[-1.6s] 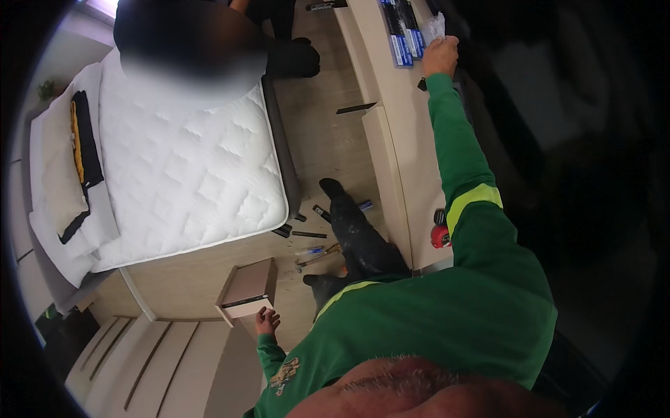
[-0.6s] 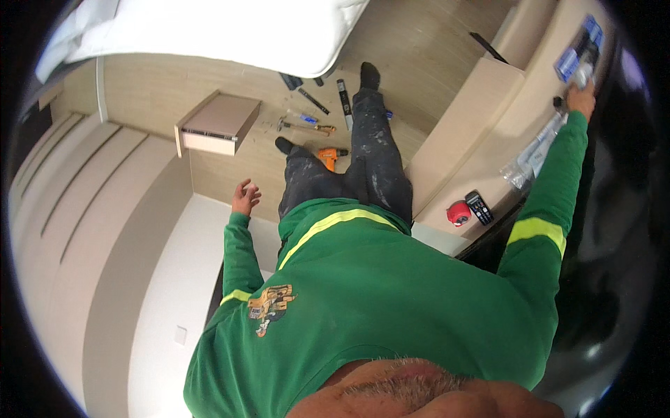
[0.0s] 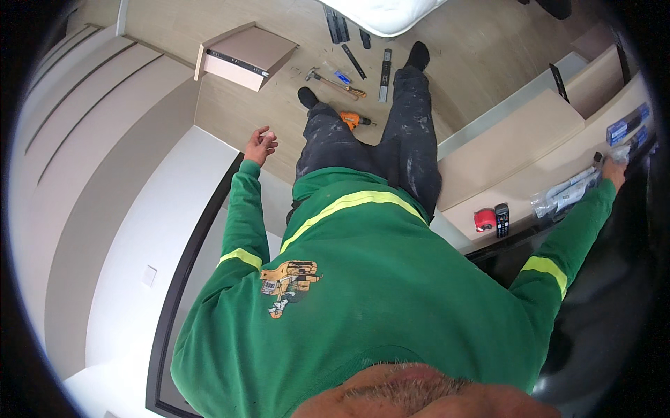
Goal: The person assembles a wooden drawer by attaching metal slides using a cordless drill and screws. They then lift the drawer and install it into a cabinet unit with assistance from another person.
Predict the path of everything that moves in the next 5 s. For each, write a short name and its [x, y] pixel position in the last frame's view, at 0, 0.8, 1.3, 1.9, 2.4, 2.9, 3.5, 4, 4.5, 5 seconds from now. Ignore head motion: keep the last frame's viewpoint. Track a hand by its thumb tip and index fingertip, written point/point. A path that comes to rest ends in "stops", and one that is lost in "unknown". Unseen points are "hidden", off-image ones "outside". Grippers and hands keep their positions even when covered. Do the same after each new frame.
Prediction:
clear plastic wrapper with blue label: [339, 74] [339, 74] [339, 74] [352, 82] [338, 83] [336, 86] [332, 87] [331, 64] stops
small clear bag of screws: hidden hidden hidden hidden hidden [326, 94] [331, 78] [313, 95] [289, 137] [280, 149]
left hand: [272, 133]/[268, 128] [298, 146]/[298, 141] [345, 87]/[334, 90] [350, 81]/[347, 78] [338, 82]/[337, 79] [312, 80]/[327, 72] [324, 74]/[336, 70] [306, 93]/[313, 93] [281, 132]/[288, 131] [273, 145]/[279, 144]
right hand: [610, 153]/[623, 160] [409, 130]/[423, 111] [408, 112]/[433, 100] [415, 113]/[433, 100] [408, 111]/[424, 92] [353, 93]/[360, 85] [359, 98]/[367, 92] [367, 86]/[378, 91] [288, 137]/[291, 136] [287, 146]/[289, 144]

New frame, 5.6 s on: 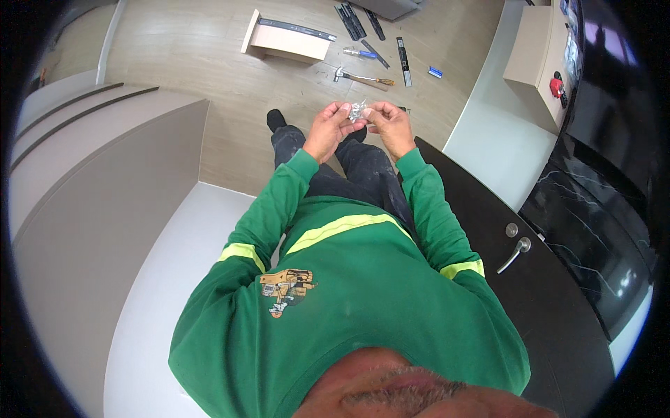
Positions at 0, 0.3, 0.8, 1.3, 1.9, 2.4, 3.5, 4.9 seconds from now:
small clear bag of screws: [357, 111] [343, 107] [344, 120] [371, 123] [377, 113] [378, 124] [364, 131] [338, 78]
left hand: [346, 105]/[353, 107] [315, 98]/[324, 101] [330, 120]/[331, 108] [364, 115]/[369, 113] [371, 102]/[374, 102] [376, 113]/[378, 112] [363, 117]/[364, 124] [334, 79]/[331, 81]
right hand: [369, 108]/[367, 106] [347, 108]/[347, 109] [348, 116]/[346, 112] [379, 113]/[374, 115] [382, 105]/[380, 106] [384, 113]/[384, 117] [369, 116]/[369, 115] [353, 74]/[351, 74]

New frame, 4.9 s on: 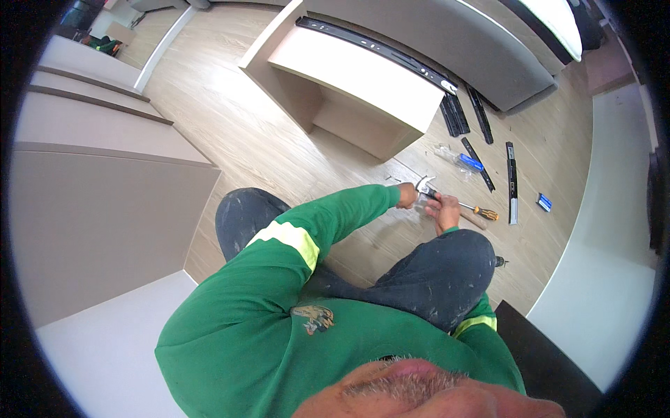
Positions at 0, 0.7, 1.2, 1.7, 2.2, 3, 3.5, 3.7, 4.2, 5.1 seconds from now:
orange cordless drill: [499, 261] [499, 261] [486, 266] [502, 270] [555, 116] [442, 30] [379, 4] outside outside outside
small clear bag of screws: [421, 201] [437, 175] [416, 184] [394, 193] stops
small silver screw: hidden hidden [450, 182] [385, 164] [353, 63] [366, 65] hidden hidden hidden [320, 22]
left hand: [416, 200]/[411, 204] [452, 187]/[453, 179] [463, 196]/[455, 197] [381, 165]/[386, 164] [349, 68]/[356, 62] [355, 68]/[361, 63] [322, 7]/outside [312, 7]/outside [308, 16]/outside [317, 26]/[311, 3]
right hand: [446, 196]/[444, 196] [459, 185]/[460, 179] [474, 262]/[490, 260] [485, 267]/[494, 266] [519, 155]/[525, 129] [445, 84]/[450, 62] outside outside outside outside

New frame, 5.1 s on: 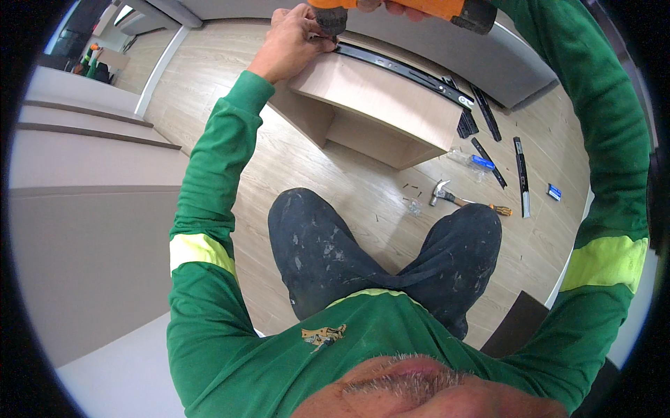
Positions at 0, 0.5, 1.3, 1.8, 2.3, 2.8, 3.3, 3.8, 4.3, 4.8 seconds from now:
orange cordless drill: [387, 6] [385, 12] [346, 52] [344, 83] [353, 67] [359, 63] [378, 56] [379, 53] [374, 57] [369, 61]
light wooden drawer: [368, 102] [369, 102] [342, 119] [370, 139] [375, 150] [383, 150] [381, 151] [379, 150] stops
black metal drawer slide: [403, 70] [395, 66] [397, 93] [399, 111] [408, 123] [412, 122] [429, 124] [428, 121] [424, 119] [423, 122]
left hand: [332, 47]/[321, 19] [326, 48]/[322, 28] [320, 56]/[324, 57] [324, 58]/[327, 58] [328, 75]/[330, 77] [328, 78]/[331, 80] [333, 79]/[338, 79] [334, 80]/[339, 76] [332, 83]/[337, 77] [328, 79]/[335, 76]
right hand: [374, 4]/outside [375, 10]/[373, 5] [375, 70]/[381, 67] [360, 102]/[380, 85] [357, 78]/[381, 75] [352, 73]/[378, 69] [364, 70]/[376, 64] [367, 62]/[377, 60] [365, 70]/[375, 63] [356, 75]/[373, 65]

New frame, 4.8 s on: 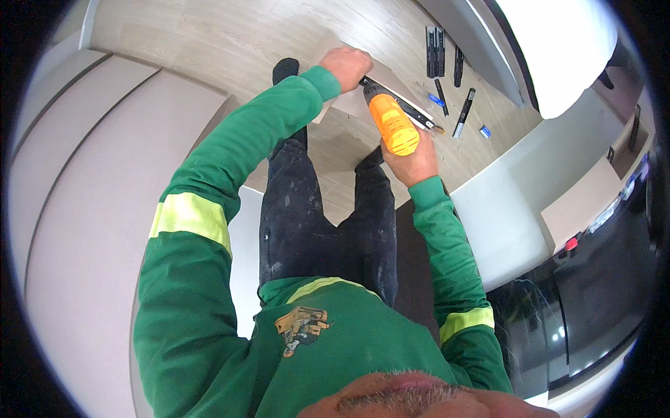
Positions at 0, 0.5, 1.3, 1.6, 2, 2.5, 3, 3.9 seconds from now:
orange cordless drill: [393, 123] [394, 121] [395, 121] [396, 121] [401, 118] [416, 107] [409, 107] [398, 122]
right hand: [384, 139]/[394, 126] [385, 140]/[392, 125] [386, 138]/[394, 122] [389, 139]/[394, 123] [392, 135]/[395, 119] [396, 129]/[405, 113] [396, 125]/[402, 110] [389, 138]/[395, 119]

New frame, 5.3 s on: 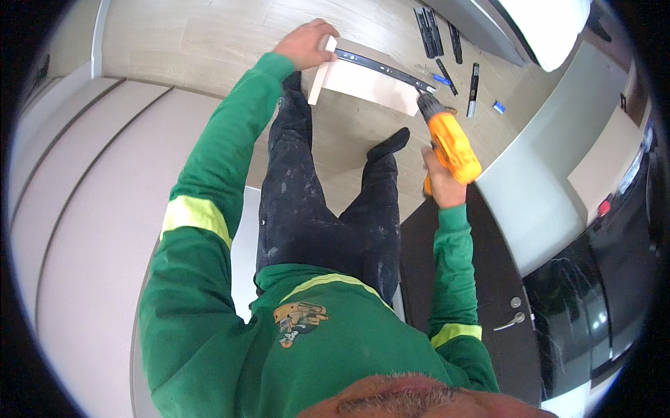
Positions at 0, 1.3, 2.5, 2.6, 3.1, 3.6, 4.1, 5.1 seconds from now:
orange cordless drill: [450, 146] [415, 203] [428, 164] [429, 166] [429, 166] [431, 162] [435, 161] [429, 158]
small clear bag of screws: hidden [390, 105] [390, 105] [390, 105] [382, 103] [443, 155] stops
black metal drawer slide: [385, 69] [400, 75] [427, 94] stops
left hand: [332, 50]/[334, 36] [384, 74]/[391, 65] [358, 103]/[356, 100] [358, 106]/[355, 103] [369, 101]/[362, 99] [408, 152]/[406, 146] [413, 154]/[410, 153] [411, 151]/[410, 151]
right hand: [427, 153]/[432, 143] [399, 200]/[399, 198] [418, 158]/[418, 158] [419, 159]/[418, 158] [417, 158]/[418, 158] [420, 153]/[419, 150] [421, 155]/[423, 151] [417, 152]/[416, 149]

